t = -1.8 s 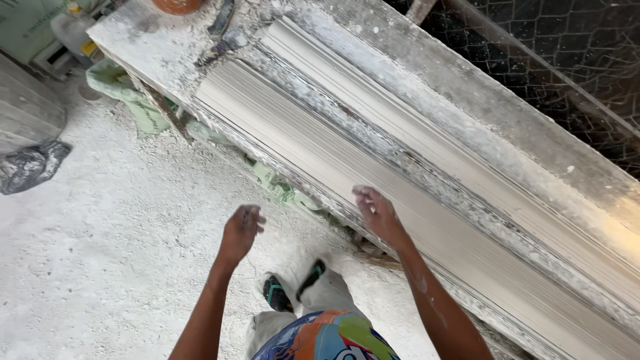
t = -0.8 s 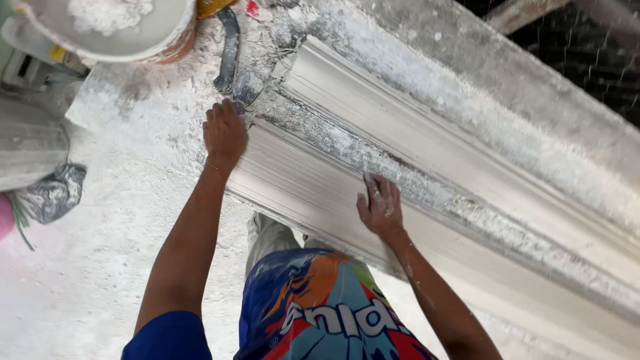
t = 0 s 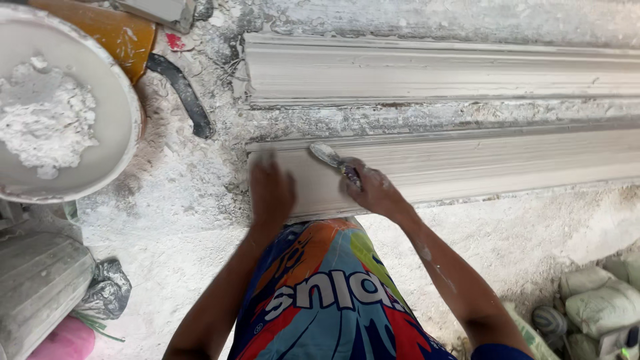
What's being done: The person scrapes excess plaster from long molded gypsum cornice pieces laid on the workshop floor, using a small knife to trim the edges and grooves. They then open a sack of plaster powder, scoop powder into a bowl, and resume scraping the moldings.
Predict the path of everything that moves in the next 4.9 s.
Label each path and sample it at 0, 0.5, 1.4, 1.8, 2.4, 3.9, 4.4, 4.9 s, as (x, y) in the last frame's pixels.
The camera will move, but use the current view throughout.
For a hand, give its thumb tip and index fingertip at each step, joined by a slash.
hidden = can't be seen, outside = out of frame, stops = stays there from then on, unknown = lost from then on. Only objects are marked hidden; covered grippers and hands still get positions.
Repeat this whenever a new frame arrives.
small knife with purple handle: (335, 162) (324, 146) (324, 156) (281, 158) (297, 155) (314, 139) (252, 151) (296, 145)
curved black scraper: (183, 89) (179, 85) (203, 49) stops
left hand: (288, 172)/(271, 152) (216, 134)/(208, 116) (314, 168)/(309, 155) (281, 162)/(282, 162) (291, 156)/(288, 156) (272, 164)/(257, 151) (272, 166)/(271, 158) (278, 156)/(286, 145)
right hand: (346, 182)/(346, 159) (340, 163)/(340, 145) (341, 166)/(336, 151) (295, 166)/(287, 150) (309, 163)/(299, 147) (332, 137)/(335, 145) (276, 149)/(269, 160) (449, 158)/(468, 153)

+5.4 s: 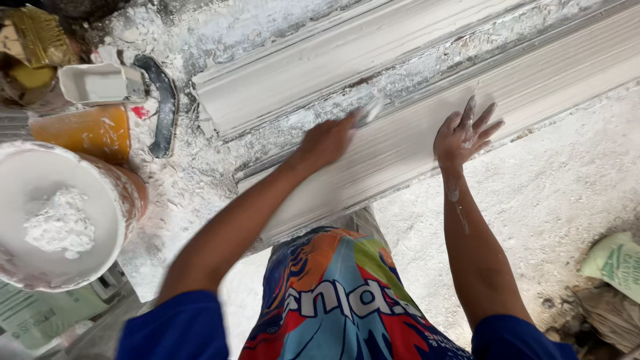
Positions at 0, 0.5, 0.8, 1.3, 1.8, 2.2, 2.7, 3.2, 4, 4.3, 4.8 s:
small knife with purple handle: (362, 116) (390, 115) (288, 161) (426, 96) (330, 128) (399, 97) (536, 48) (405, 95) (422, 99) (615, 12) (439, 73)
left hand: (350, 133)/(355, 111) (373, 126)/(370, 128) (265, 175)/(286, 162) (427, 104)/(416, 109) (325, 134)/(319, 123) (389, 108)/(386, 99) (524, 58)/(512, 65) (404, 101)/(403, 81) (394, 113)/(420, 100) (596, 19)/(587, 24) (440, 82)/(433, 71)
right hand: (457, 113)/(473, 94) (455, 110)/(474, 89) (454, 116)/(470, 94) (455, 118)/(469, 99) (446, 122)/(459, 104) (469, 105)/(498, 81) (544, 67)/(571, 48) (547, 72)/(565, 58) (541, 77)/(567, 59) (506, 97)/(538, 78) (628, 19)/outside

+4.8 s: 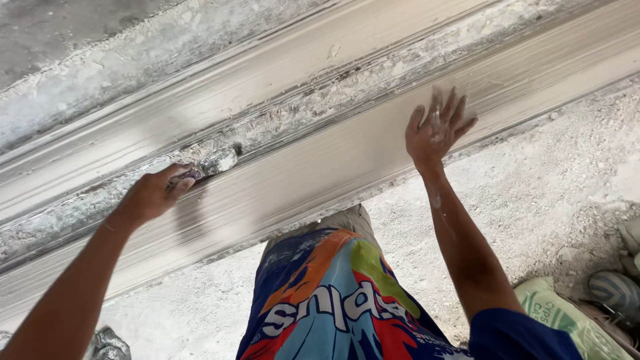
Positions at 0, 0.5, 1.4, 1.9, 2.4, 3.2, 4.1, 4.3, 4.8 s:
small knife with purple handle: (205, 168) (379, 91) (454, 64) (424, 84) (330, 123) (439, 58) (446, 65) outside (496, 48)
left hand: (199, 180)/(204, 164) (372, 106)/(368, 99) (443, 79)/(450, 61) (408, 93)/(412, 93) (314, 134)/(321, 120) (441, 66)/(426, 63) (430, 88)/(436, 77) outside/(613, 0) (479, 57)/(480, 47)
right hand: (423, 103)/(440, 86) (435, 105)/(460, 85) (475, 100)/(515, 82) (518, 66)/(545, 47) (523, 70)/(548, 53) (621, 27)/outside (625, 26)/outside (637, 20)/outside outside

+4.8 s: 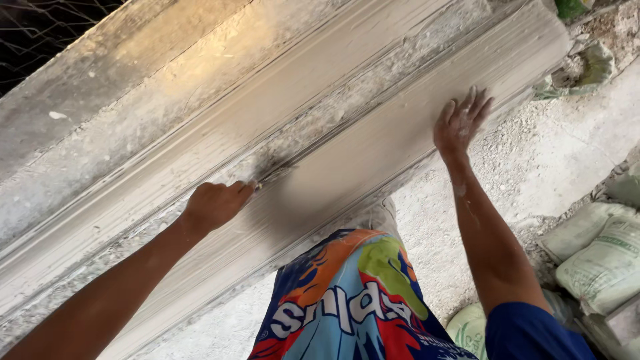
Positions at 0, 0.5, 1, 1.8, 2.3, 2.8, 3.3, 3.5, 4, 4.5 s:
small knife with purple handle: (264, 180) (444, 56) (363, 105) (459, 55) (397, 91) (408, 77) (417, 80) (421, 81) (356, 121) (295, 157)
left hand: (244, 196)/(249, 182) (432, 66)/(429, 70) (362, 118)/(355, 112) (442, 63)/(443, 75) (390, 101)/(392, 94) (405, 86)/(390, 85) (510, 13)/(505, 21) (409, 95)/(406, 90) (539, 19)/(532, 17) (287, 174)/(285, 171)
right hand: (446, 97)/(473, 82) (447, 99)/(474, 78) (513, 37)/(528, 23) (511, 45)/(532, 26) (505, 50)/(534, 25) (504, 50)/(531, 27) (505, 54)/(530, 30) (506, 52)/(528, 32) (506, 46)/(533, 21) (479, 41)/(491, 17)

